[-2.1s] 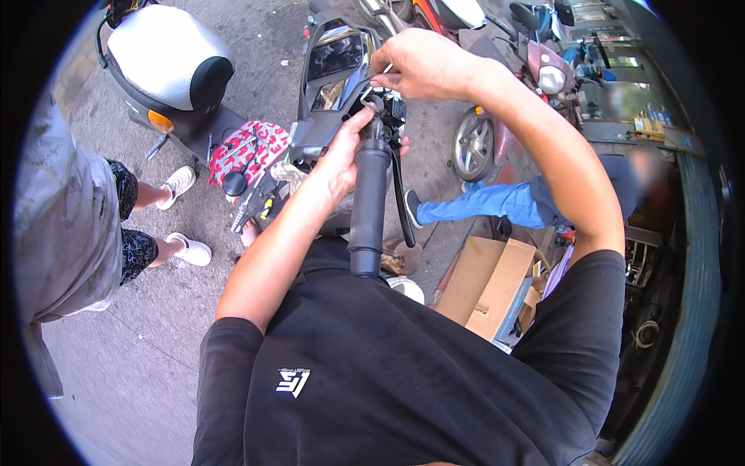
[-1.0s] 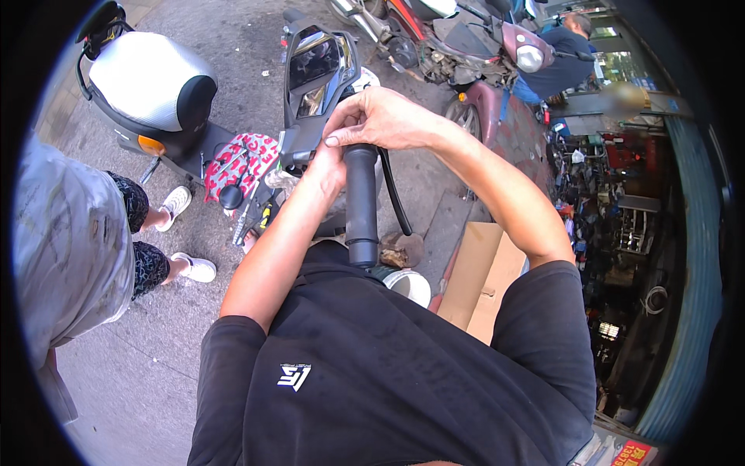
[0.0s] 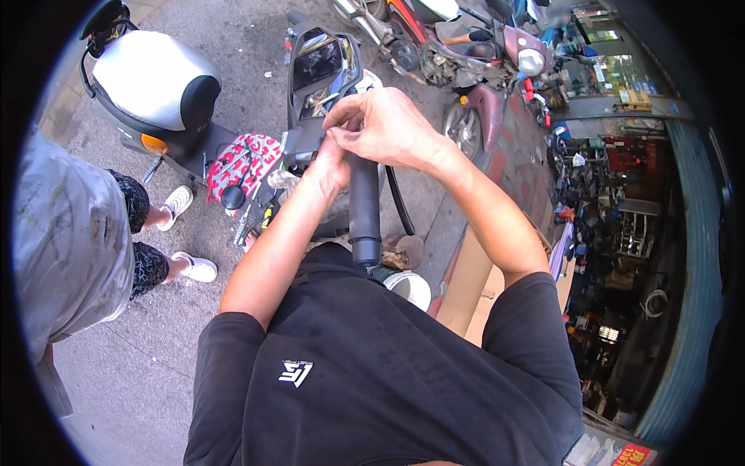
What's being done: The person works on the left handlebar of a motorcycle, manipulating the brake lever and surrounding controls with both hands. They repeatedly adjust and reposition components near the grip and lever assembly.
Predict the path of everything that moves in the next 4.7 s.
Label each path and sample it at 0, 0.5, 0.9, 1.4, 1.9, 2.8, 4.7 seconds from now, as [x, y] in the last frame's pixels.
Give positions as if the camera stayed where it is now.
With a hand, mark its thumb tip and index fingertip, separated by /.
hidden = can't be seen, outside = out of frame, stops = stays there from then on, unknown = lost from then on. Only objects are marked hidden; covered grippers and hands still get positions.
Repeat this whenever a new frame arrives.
silver L-shaped hex key: hidden [369, 74] [365, 86] [358, 85] [351, 86] [351, 87] [353, 98]
left hand: [346, 107]/[365, 106] [350, 104]/[377, 117] [344, 101]/[375, 111] [348, 100]/[363, 102] [348, 103]/[351, 101] [353, 108]/[352, 106] [350, 115]/[373, 113]
right hand: [339, 134]/[335, 122] [395, 70]/[385, 65] [371, 72]/[365, 74] [369, 74]/[362, 76] [360, 71]/[350, 72] [358, 59]/[342, 74] [365, 70]/[346, 91]

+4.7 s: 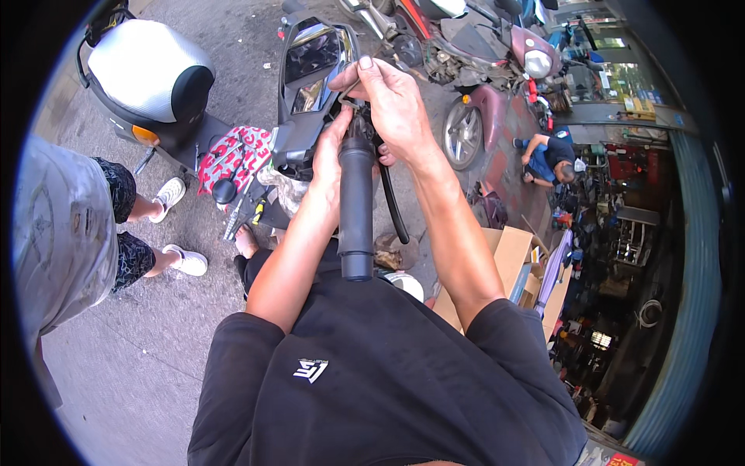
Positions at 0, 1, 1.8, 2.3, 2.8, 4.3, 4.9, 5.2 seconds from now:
left hand: [346, 109]/[371, 107] [340, 109]/[376, 118] [323, 118]/[379, 125] [343, 127]/[373, 133] [343, 106]/[373, 114] [333, 114]/[345, 108] [342, 109]/[350, 111] [337, 111]/[347, 115]
right hand: [363, 59]/[342, 82] [290, 87]/[306, 124] [291, 130]/[330, 139] [269, 123]/[302, 139] [342, 90]/[332, 90] [351, 83]/[343, 89] [343, 69]/[339, 76] [339, 70]/[333, 83]

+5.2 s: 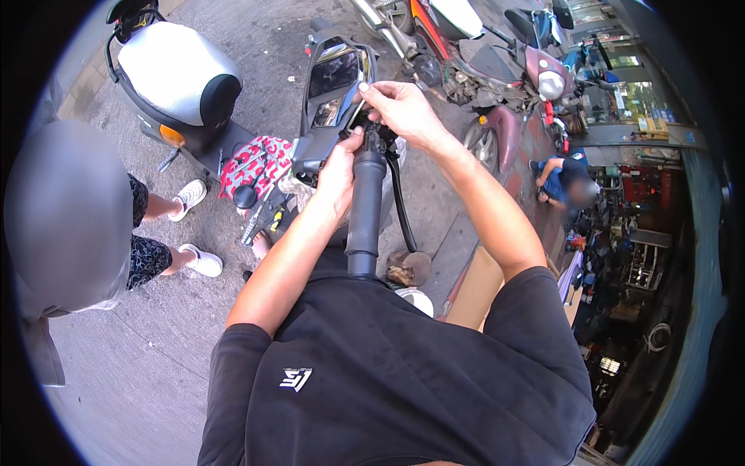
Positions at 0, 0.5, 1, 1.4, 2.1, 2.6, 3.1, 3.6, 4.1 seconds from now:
left hand: [357, 127]/[367, 132] [345, 125]/[384, 136] [344, 123]/[382, 124] [340, 128]/[367, 118] [344, 127]/[367, 121] [359, 135]/[375, 129] [357, 129]/[371, 129] stops
right hand: [360, 89]/[355, 101] [360, 87]/[351, 90] [362, 110]/[352, 119] [355, 149]/[347, 143] [355, 157]/[353, 146] [361, 144]/[362, 131] [367, 129]/[367, 122] [380, 97]/[382, 97] [377, 96]/[378, 96]

